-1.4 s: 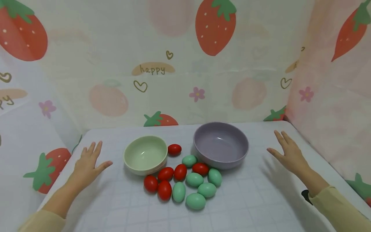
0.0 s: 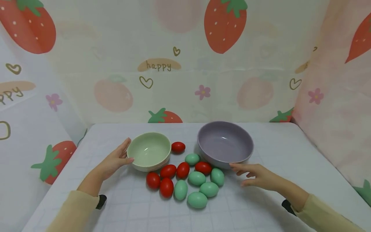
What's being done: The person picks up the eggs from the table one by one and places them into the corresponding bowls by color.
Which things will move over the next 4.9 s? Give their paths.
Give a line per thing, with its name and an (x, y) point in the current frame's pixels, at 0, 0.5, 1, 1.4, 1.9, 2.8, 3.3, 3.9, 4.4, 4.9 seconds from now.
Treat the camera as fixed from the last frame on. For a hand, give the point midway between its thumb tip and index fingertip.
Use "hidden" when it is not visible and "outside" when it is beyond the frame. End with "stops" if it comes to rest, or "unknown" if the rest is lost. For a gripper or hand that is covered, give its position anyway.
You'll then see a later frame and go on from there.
mint green egg: (217, 177) (217, 177) (217, 177) (217, 177) (219, 178) (217, 168) (204, 160) (190, 153) (178, 147) (168, 144)
right hand: (228, 170) (219, 173) (212, 174) (211, 174) (213, 175) (211, 165) (199, 155) (187, 149) (176, 143) (166, 140)

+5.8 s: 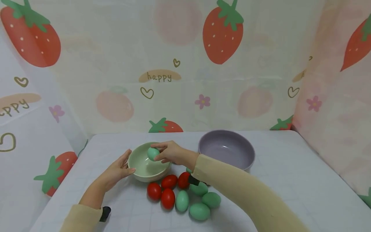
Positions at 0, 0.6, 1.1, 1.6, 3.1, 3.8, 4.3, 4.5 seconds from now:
mint green egg: (154, 154) (143, 154) (138, 154) (132, 156) (145, 161) stops
right hand: (152, 150) (148, 151) (144, 153) (142, 157) (145, 157) (164, 149) (178, 149) (183, 150)

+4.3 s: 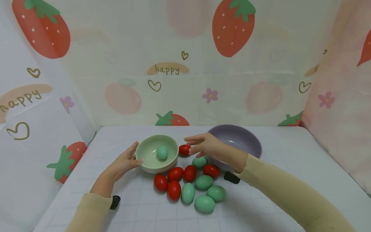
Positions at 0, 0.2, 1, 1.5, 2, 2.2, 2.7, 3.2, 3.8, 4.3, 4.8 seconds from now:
mint green egg: (216, 193) (216, 193) (216, 193) (216, 193) (216, 193) (215, 193) (215, 190) (216, 183) (202, 167) (189, 159) (178, 155)
right hand: (185, 143) (189, 144) (206, 165) (212, 183) (213, 190) (212, 190) (211, 186) (211, 178) (198, 163) (187, 155) (177, 151)

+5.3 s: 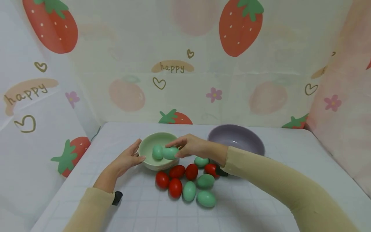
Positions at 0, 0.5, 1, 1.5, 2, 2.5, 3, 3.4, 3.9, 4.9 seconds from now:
mint green egg: (170, 153) (164, 152) (160, 157) (157, 160) (157, 160) (159, 158) stops
right hand: (170, 149) (164, 148) (159, 152) (155, 157) (156, 157) (162, 149) (177, 142) (187, 149) stops

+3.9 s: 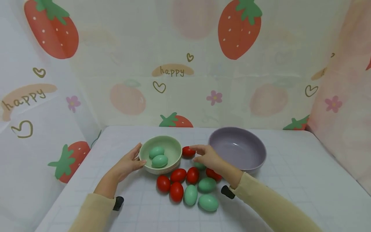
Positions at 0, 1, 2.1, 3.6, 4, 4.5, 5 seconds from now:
mint green egg: (199, 165) hidden (201, 162) (195, 154) (187, 152) (177, 151) (167, 158)
right hand: (189, 152) (189, 154) (192, 155) (190, 151) (183, 149) (174, 149) (166, 156)

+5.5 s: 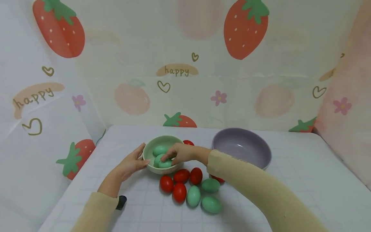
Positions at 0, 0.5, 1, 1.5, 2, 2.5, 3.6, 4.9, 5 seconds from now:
mint green egg: (210, 186) (210, 186) (210, 186) (210, 186) (210, 186) (210, 186) (210, 186) (194, 162) (191, 161)
right hand: (166, 159) (173, 152) (199, 155) (210, 174) (207, 183) (207, 184) (207, 182) (192, 159) (190, 157)

